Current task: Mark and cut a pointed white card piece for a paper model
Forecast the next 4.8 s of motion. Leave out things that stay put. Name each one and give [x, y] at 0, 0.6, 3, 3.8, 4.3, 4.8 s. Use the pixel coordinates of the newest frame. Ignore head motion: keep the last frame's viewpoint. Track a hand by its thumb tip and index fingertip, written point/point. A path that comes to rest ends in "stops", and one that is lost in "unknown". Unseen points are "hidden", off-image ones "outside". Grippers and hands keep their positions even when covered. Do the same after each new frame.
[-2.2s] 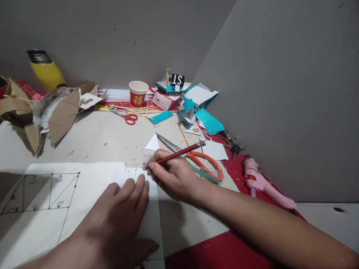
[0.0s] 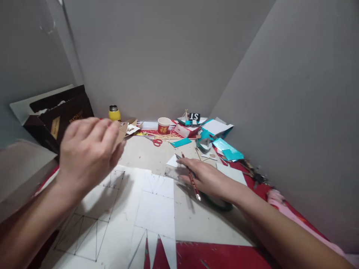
pointed white card piece: [156, 214] [156, 214] [156, 214] [154, 213] [153, 206] [204, 83]
red pencil: [191, 179] [186, 181] [206, 181] [176, 189] [202, 181] [232, 154]
large grey cardboard sheet: [24, 173] [24, 173] [28, 177] [13, 168] stops
left hand: [125, 144]/[119, 124] [109, 158]/[102, 161] [43, 122]/[29, 92] [148, 190]/[142, 192] [158, 172]/[153, 176] [164, 111]/[162, 110]
right hand: [182, 175]/[176, 164] [167, 174]/[163, 172] [187, 173]/[182, 164] [169, 201]/[162, 169] [180, 183]/[179, 178] [208, 117]/[202, 106]

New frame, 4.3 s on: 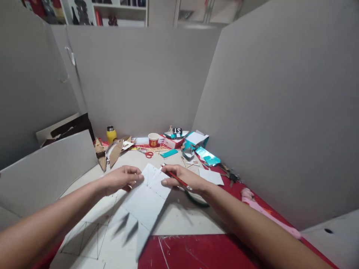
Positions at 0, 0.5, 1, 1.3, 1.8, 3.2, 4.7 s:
pointed white card piece: [145, 204] [164, 115] [144, 118] [130, 121] [104, 115] [110, 117] [122, 106]
red pencil: [177, 179] [187, 156] [194, 156] [192, 164] [191, 141] [181, 147] [179, 145]
left hand: [146, 175]/[143, 179] [143, 133]/[144, 131] [151, 131]/[152, 129] [145, 135]/[148, 129] [122, 129]/[120, 116] [124, 132]/[127, 124] [119, 129]/[120, 137]
right hand: [161, 182]/[162, 180] [168, 135]/[168, 128] [173, 133]/[166, 142] [165, 137]/[159, 149] [165, 112]/[150, 126] [150, 126]/[152, 135] [148, 129]/[148, 128]

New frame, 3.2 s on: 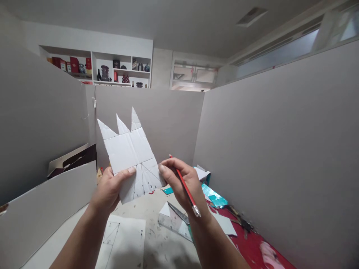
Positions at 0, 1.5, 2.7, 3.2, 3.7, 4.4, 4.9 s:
pointed white card piece: [131, 158] [140, 151] [151, 181] [148, 210] [147, 212] [152, 223] [149, 233]
red pencil: [186, 187] [184, 185] [190, 225] [181, 231] [185, 233] [186, 216] [173, 234]
clear plastic ruler: [176, 227] [176, 227] [176, 227] [168, 220] [168, 220] [174, 228] [155, 214]
left hand: [137, 168]/[138, 159] [133, 165]/[132, 172] [148, 191]/[146, 189] [144, 216]/[140, 212] [143, 219]/[136, 218] [148, 227]/[141, 231] [144, 204]/[139, 217]
right hand: [159, 166]/[160, 173] [157, 167]/[156, 165] [183, 223]/[178, 215] [176, 226]/[174, 222] [180, 229]/[172, 222] [165, 212]/[161, 210] [156, 220]/[152, 221]

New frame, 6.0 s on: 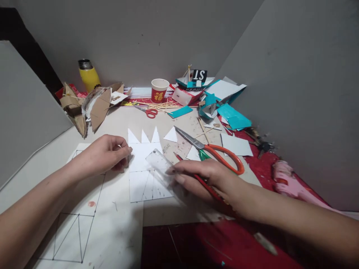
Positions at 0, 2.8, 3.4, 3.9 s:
pointed white card piece: [145, 169] [150, 176] [150, 162] [157, 176]
red pencil: [216, 196] [335, 188] [205, 193] [201, 196]
clear plastic ruler: [165, 170] [319, 129] [173, 172] [171, 188]
left hand: [136, 152]/[128, 160] [139, 166]/[145, 150] [139, 172]/[136, 165] [143, 170]/[129, 177]
right hand: [177, 179]/[174, 187] [252, 174]/[216, 193] [181, 184]/[171, 163] [184, 197]/[175, 178]

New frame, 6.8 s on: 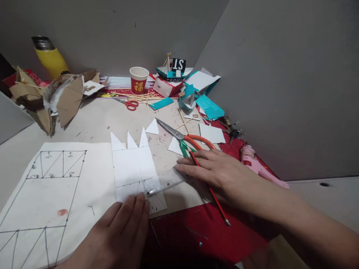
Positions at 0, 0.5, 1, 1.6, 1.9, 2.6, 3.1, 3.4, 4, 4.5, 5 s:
red pencil: [209, 186] [212, 199] [215, 195] [214, 193] [226, 194] [205, 170] [201, 168] stops
clear plastic ruler: [167, 181] [167, 184] [169, 183] [170, 182] [173, 180] [166, 169] stops
left hand: [135, 229]/[150, 211] [143, 224]/[151, 203] [149, 225]/[153, 202] [149, 225]/[154, 200] [142, 217]/[155, 194] [135, 220]/[149, 202] [136, 221]/[150, 203] [135, 222]/[150, 204] [134, 220]/[153, 201] [139, 223]/[151, 202] [139, 225]/[147, 204]
right hand: [199, 173]/[175, 171] [200, 183]/[176, 178] [202, 180]/[180, 177] [202, 179]/[181, 175] [209, 175]/[186, 172] [185, 165]/[174, 157] [182, 164]/[172, 156] stops

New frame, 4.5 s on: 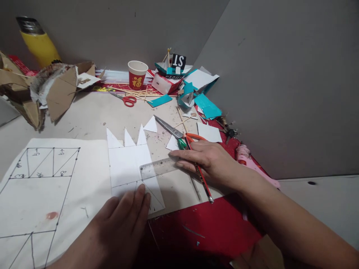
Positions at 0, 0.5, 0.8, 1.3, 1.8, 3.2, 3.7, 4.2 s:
red pencil: [198, 167] [197, 167] [198, 168] [198, 168] [200, 169] [277, 267] outside hidden
clear plastic ruler: [164, 167] [163, 167] [164, 167] [163, 167] [163, 167] [207, 230] [117, 175] [54, 236]
right hand: [178, 163]/[171, 155] [178, 164]/[172, 156] [177, 164]/[172, 156] [177, 165]/[172, 156] [178, 166]/[172, 157] [209, 223]/[192, 188] outside/[108, 228] [286, 240]/[193, 164]

